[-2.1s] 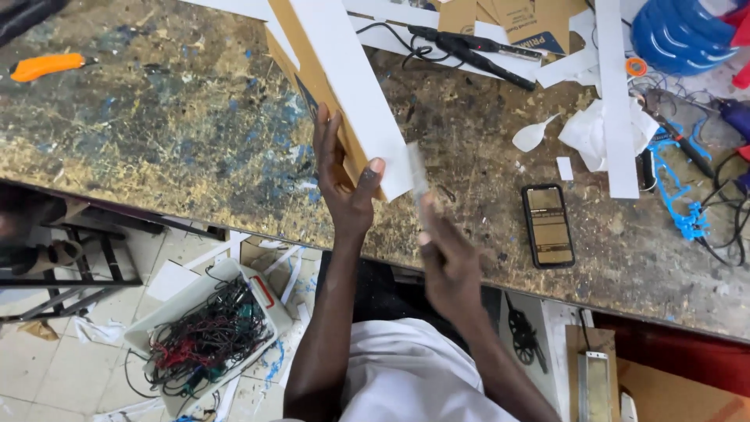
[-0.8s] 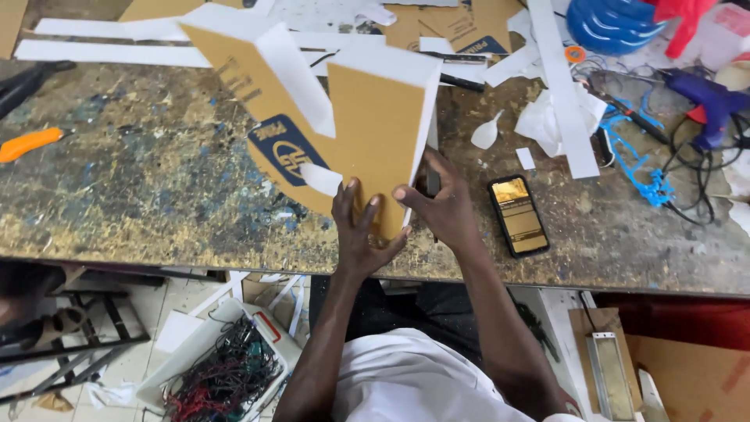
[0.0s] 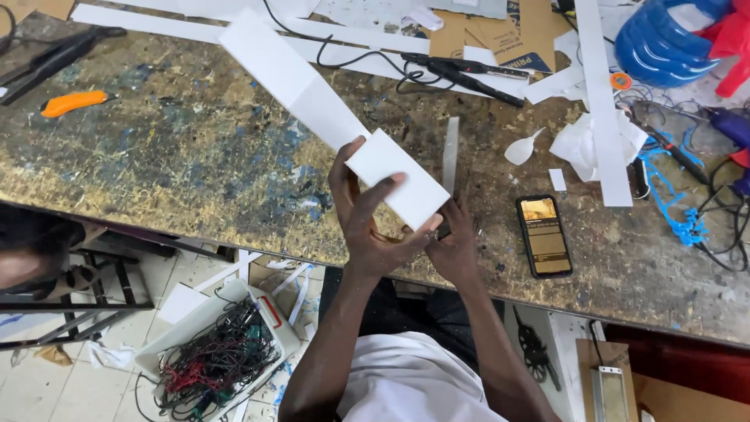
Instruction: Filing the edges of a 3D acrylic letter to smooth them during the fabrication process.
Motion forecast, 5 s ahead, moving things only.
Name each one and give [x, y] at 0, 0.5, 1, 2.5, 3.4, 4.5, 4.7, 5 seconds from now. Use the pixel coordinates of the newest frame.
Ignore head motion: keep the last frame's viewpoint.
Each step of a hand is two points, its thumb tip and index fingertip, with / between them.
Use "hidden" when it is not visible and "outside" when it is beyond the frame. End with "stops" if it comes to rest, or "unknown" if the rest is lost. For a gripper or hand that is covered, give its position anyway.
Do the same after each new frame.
3D acrylic letter R with white sides and brown paper face: [340, 129] [343, 108] [337, 104] [300, 78] [304, 88] [307, 82] [313, 90] [307, 89]
flat metal hand file: [450, 170] [448, 215] [421, 198] [390, 145] [390, 169] [376, 164] [379, 173] [404, 178]
left hand: [440, 218]/[401, 178] [421, 211]/[400, 162] [380, 179]/[392, 138] [355, 151]/[356, 128] [299, 145]/[318, 119] [351, 164]/[288, 77] [358, 166]/[288, 82] [379, 176]/[296, 96]
right hand: [420, 224]/[430, 186] [438, 264]/[466, 222] [422, 248]/[430, 211] [394, 202]/[399, 161] [395, 224]/[400, 179] [380, 226]/[387, 181] [387, 234]/[391, 187] [407, 243]/[417, 204]

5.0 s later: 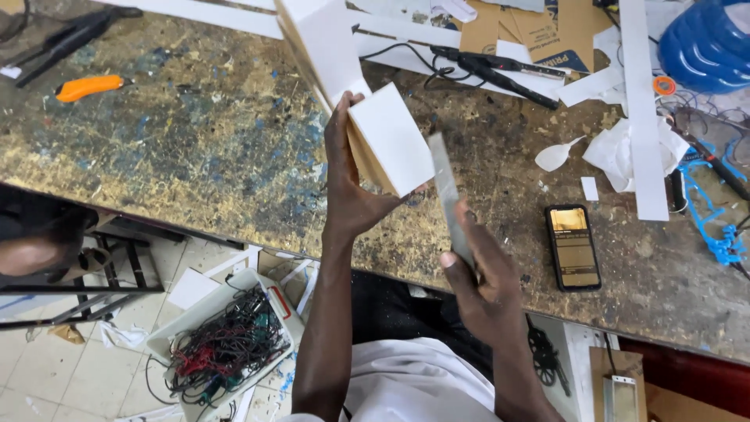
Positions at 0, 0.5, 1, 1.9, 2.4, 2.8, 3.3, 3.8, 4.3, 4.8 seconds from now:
3D acrylic letter R with white sides and brown paper face: [352, 94] [353, 103] [356, 103] [368, 102] [362, 100] [350, 95] [373, 123] [419, 127] [428, 140] [409, 126]
flat metal hand file: [448, 191] [438, 186] [428, 204] [446, 197] [444, 186] [449, 175] [455, 172] [459, 220] [488, 225] hidden
left hand: [420, 188]/[340, 101] [420, 184]/[352, 112] [419, 187]/[359, 116] [436, 194]/[387, 126] [434, 186]/[372, 121] [438, 180]/[360, 117] [444, 201]/[361, 125] [441, 220]/[414, 163] [397, 188]/[385, 162] [422, 151]/[394, 152]
right hand: [446, 259]/[462, 221] [445, 249]/[445, 206] [436, 264]/[434, 226] [445, 254]/[456, 211] [448, 240]/[455, 200] [449, 235]/[459, 194] [419, 224]/[443, 184] [426, 217]/[453, 193] [446, 223]/[473, 190] [441, 232]/[450, 204]

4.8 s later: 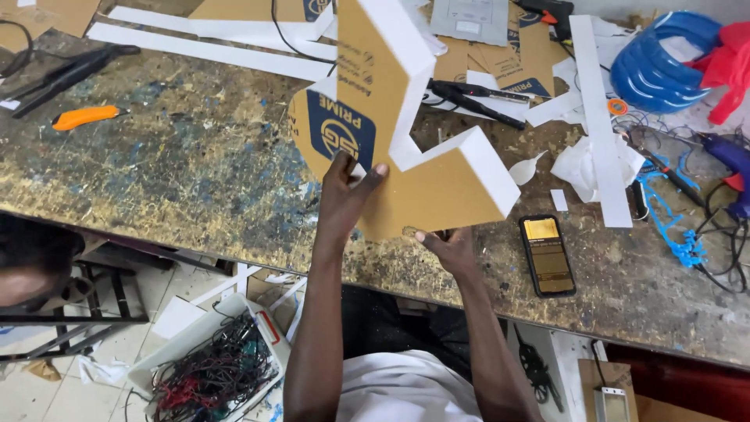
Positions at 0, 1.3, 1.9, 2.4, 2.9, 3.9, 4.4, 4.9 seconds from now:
3D acrylic letter R with white sides and brown paper face: [387, 141] [367, 156] [362, 146] [358, 150] [386, 160] [367, 168] [365, 158] [369, 164]
flat metal hand file: hidden [418, 210] [450, 189] [462, 172] [510, 180] [462, 203] stops
left hand: [396, 159]/[371, 163] [401, 199]/[358, 165] [394, 190]/[354, 159] [397, 188]/[357, 165] [416, 189]/[390, 179] [399, 199]/[365, 190] [398, 203]/[366, 195] [398, 205]/[368, 204]
right hand: [422, 241]/[429, 215] [422, 253]/[417, 214] [444, 233]/[445, 194] [458, 210]/[466, 175] [490, 242]/[514, 206] [462, 232]/[465, 200] [460, 244]/[473, 213] [456, 226]/[468, 205]

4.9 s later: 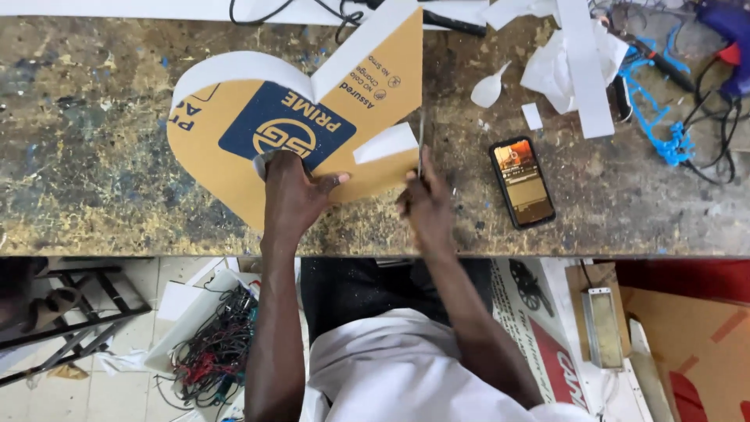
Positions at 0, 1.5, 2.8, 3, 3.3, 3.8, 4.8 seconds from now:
3D acrylic letter R with white sides and brown paper face: [299, 127] [269, 137] [248, 168] [270, 155] [356, 92] [368, 134] [376, 117]
flat metal hand file: [422, 147] [422, 49] [418, 127] [489, 62] [436, 117] [360, 145] [352, 131]
left hand: [344, 170]/[311, 175] [315, 192]/[312, 192] [383, 158]/[326, 90] [405, 137]/[343, 68] [349, 110]/[261, 42] [351, 149]/[268, 33] [358, 157]/[298, 83]
right hand: [415, 180]/[426, 152] [400, 146]/[427, 80] [413, 220]/[428, 167] [430, 205]/[444, 161] [415, 200]/[446, 150] [379, 222]/[387, 168] [362, 222]/[364, 157]

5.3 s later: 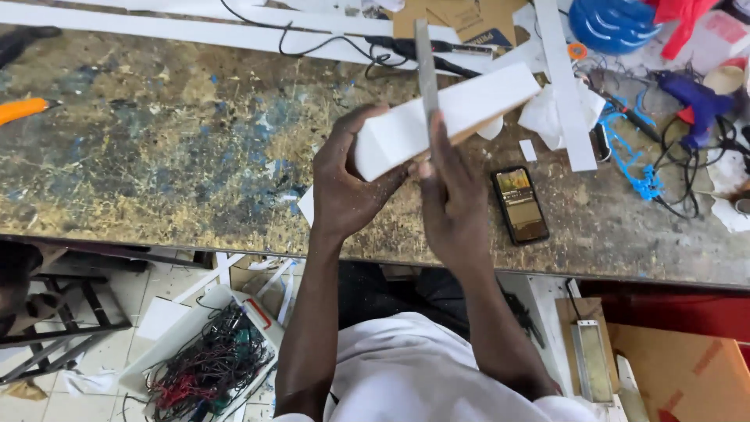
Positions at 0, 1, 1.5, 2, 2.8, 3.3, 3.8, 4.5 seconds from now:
3D acrylic letter R with white sides and brown paper face: [434, 127] [423, 116] [417, 138] [403, 119] [403, 129] [412, 129] [407, 130] [405, 132]
flat metal hand file: [429, 91] [397, 80] [398, 140] [438, 78] [459, 101] [449, 135] [515, 83] [526, 86]
left hand: [416, 163]/[382, 105] [390, 153]/[350, 100] [355, 163]/[311, 104] [333, 131]/[293, 56] [352, 125]/[345, 71] [428, 128]/[439, 86] [419, 135]/[445, 79] [433, 139]/[448, 33]
right hand: [428, 172]/[438, 126] [411, 168]/[411, 120] [402, 196]/[401, 162] [434, 141]/[440, 100] [451, 169]/[466, 126] [439, 192]/[451, 156] [496, 144]/[515, 103] [517, 135]/[534, 88]

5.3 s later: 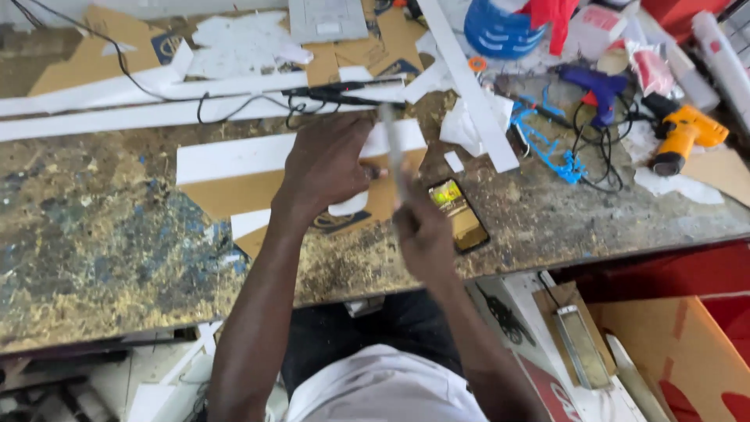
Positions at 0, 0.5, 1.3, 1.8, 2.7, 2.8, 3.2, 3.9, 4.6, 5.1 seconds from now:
3D acrylic letter R with white sides and brown paper face: [302, 178] [286, 173] [338, 149] [331, 158] [327, 163] [321, 161] [325, 162] [314, 170] stops
flat metal hand file: [394, 152] [473, 115] [311, 207] [284, 203] [282, 165] [279, 206] [277, 208] [335, 148] [393, 96] [414, 125]
left hand: [365, 169]/[370, 135] [368, 180]/[353, 113] [312, 184]/[272, 133] [300, 201]/[267, 141] [296, 206]/[261, 149] [288, 203]/[250, 145] [286, 202]/[256, 150] [307, 198]/[268, 121] [306, 187]/[292, 128] [345, 171]/[338, 116]
right hand: [403, 207]/[397, 197] [462, 173]/[481, 129] [334, 256]/[325, 216] [317, 250]/[296, 216] [311, 223]/[295, 181] [312, 256]/[293, 217] [309, 258]/[291, 218] [345, 207]/[346, 162] [392, 157]/[405, 114] [414, 178]/[421, 136]

